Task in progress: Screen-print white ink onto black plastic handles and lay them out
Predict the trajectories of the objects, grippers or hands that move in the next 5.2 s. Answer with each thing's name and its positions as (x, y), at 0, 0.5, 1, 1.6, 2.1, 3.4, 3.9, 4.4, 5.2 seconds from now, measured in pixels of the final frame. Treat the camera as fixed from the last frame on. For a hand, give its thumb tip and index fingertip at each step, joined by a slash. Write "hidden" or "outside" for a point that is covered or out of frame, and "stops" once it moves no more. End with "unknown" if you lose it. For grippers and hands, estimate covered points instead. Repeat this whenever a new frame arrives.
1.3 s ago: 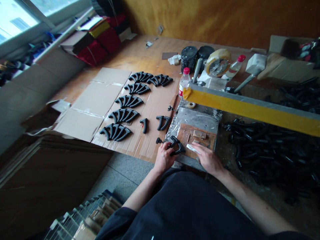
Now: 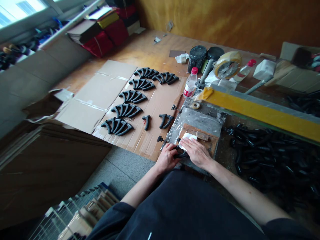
aluminium screen-printing frame: (253, 109) (253, 109) (253, 109) (253, 109) (253, 109) (253, 109) (261, 120) (212, 148) (204, 144)
ink-covered squeegee: (226, 92) (226, 92) (226, 92) (226, 92) (226, 92) (226, 92) (226, 92) (226, 92) (206, 155)
white tissue: (187, 140) (198, 142) (196, 146) (195, 144) (210, 139) hidden hidden hidden hidden
black plastic handle: (179, 151) (179, 147) (177, 145) (177, 145) (180, 146) (226, 146) (203, 143) hidden hidden
left hand: (180, 159)/(179, 157) (178, 156)/(178, 154) (177, 155)/(177, 153) (177, 155)/(177, 154) (178, 155)/(177, 153) (220, 158)/(222, 157) (191, 103)/(191, 100) (184, 134)/(186, 134) (181, 139)/(180, 132)
right hand: (187, 149)/(178, 142) (199, 149)/(191, 144) (190, 158)/(183, 151) (189, 153)/(182, 147) (215, 140)/(210, 132) (245, 133)/(243, 127) (201, 143)/(197, 137) (232, 144)/(229, 144) (208, 152)/(203, 153)

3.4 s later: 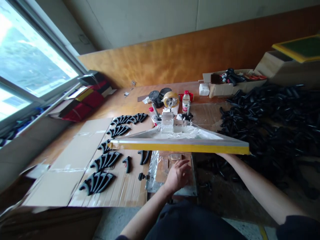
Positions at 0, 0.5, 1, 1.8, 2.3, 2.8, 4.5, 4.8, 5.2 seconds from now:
aluminium screen-printing frame: (175, 139) (180, 135) (181, 165) (178, 163) (178, 163) (187, 130) (193, 134) stops
ink-covered squeegee: (167, 122) (167, 122) (167, 122) (168, 176) (160, 159) (161, 123) stops
black plastic handle: (182, 160) (166, 165) hidden hidden hidden (160, 168) hidden hidden hidden
black plastic handle: (127, 164) (127, 164) (127, 164) (127, 164) (127, 164) (127, 164) hidden (126, 159) (120, 165)
nested bunch of black plastic handles: (145, 157) (145, 157) (145, 157) (145, 157) (145, 157) hidden hidden (138, 156) (137, 157)
left hand: (190, 172)/(191, 170) (135, 141)/(140, 137) (144, 165)/(152, 163) (156, 168)/(155, 161) (154, 168)/(154, 161) (133, 138)/(142, 133) unknown
right hand: (203, 141)/(201, 136) (174, 164)/(169, 160) (194, 155)/(194, 155) (178, 171)/(175, 174) (169, 161)/(164, 155) (191, 141)/(194, 144) unknown

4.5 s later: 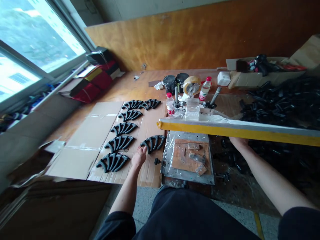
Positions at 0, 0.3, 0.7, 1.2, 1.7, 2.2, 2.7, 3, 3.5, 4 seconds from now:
aluminium screen-printing frame: (215, 125) (215, 125) (219, 123) (198, 153) (196, 151) (197, 152) (215, 127) (219, 119) stops
ink-covered squeegee: (193, 109) (193, 109) (193, 109) (193, 109) (193, 163) (190, 155) (194, 108) stops
black plastic handle: hidden (145, 143) (146, 149) (146, 149) (146, 149) (146, 149) (146, 149) (146, 149) (141, 149) (140, 146)
black plastic handle: hidden (193, 151) (189, 154) hidden hidden hidden (194, 156) (192, 155) (150, 144) (146, 138)
nested bunch of black plastic handles: hidden (157, 142) (155, 143) (153, 144) (153, 144) (153, 144) (153, 144) (153, 144) (148, 145) (146, 141)

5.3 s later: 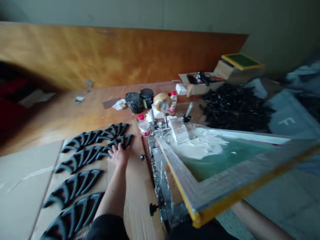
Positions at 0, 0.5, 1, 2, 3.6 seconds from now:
aluminium screen-printing frame: (220, 157) (220, 157) (220, 157) (224, 191) (246, 169)
black plastic handle: hidden hidden (207, 174) hidden (163, 221)

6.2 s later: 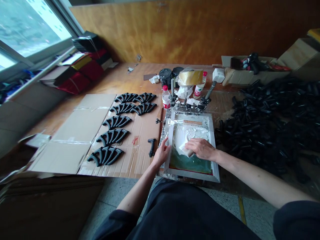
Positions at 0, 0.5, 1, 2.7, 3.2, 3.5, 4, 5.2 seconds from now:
aluminium screen-printing frame: (191, 145) (192, 145) (217, 112) (198, 146) (191, 144) (192, 144) (195, 146) (213, 115)
ink-covered squeegee: (187, 151) (183, 142) (189, 99) (189, 99) (184, 142) (188, 144) (187, 122) (189, 100)
left hand: (170, 146)/(168, 138) (170, 145)/(167, 138) (161, 110)/(170, 109) (168, 138)/(170, 136) (170, 146)/(168, 139) (170, 146)/(168, 140) (169, 140)/(168, 136) unknown
right hand: (192, 148)/(187, 150) (187, 145)/(182, 143) (213, 123)/(213, 125) unknown

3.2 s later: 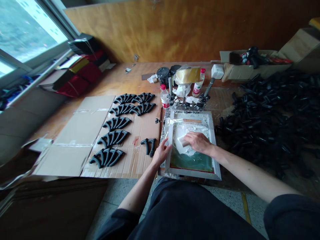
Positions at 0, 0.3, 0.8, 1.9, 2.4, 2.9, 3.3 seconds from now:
aluminium screen-printing frame: (191, 143) (192, 143) (195, 145) (212, 113) (212, 113) (197, 144) (192, 143)
ink-covered squeegee: (183, 141) (187, 144) (186, 121) (188, 99) (188, 99) (188, 99) (184, 129)
black plastic handle: hidden hidden hidden (220, 132) (185, 144) hidden hidden
right hand: (188, 141)/(186, 142) (193, 145)/(188, 146) (191, 121)/(188, 111) (217, 136)/(221, 139) (189, 144)/(184, 142) (218, 124)/(214, 122) (187, 133)/(186, 131)

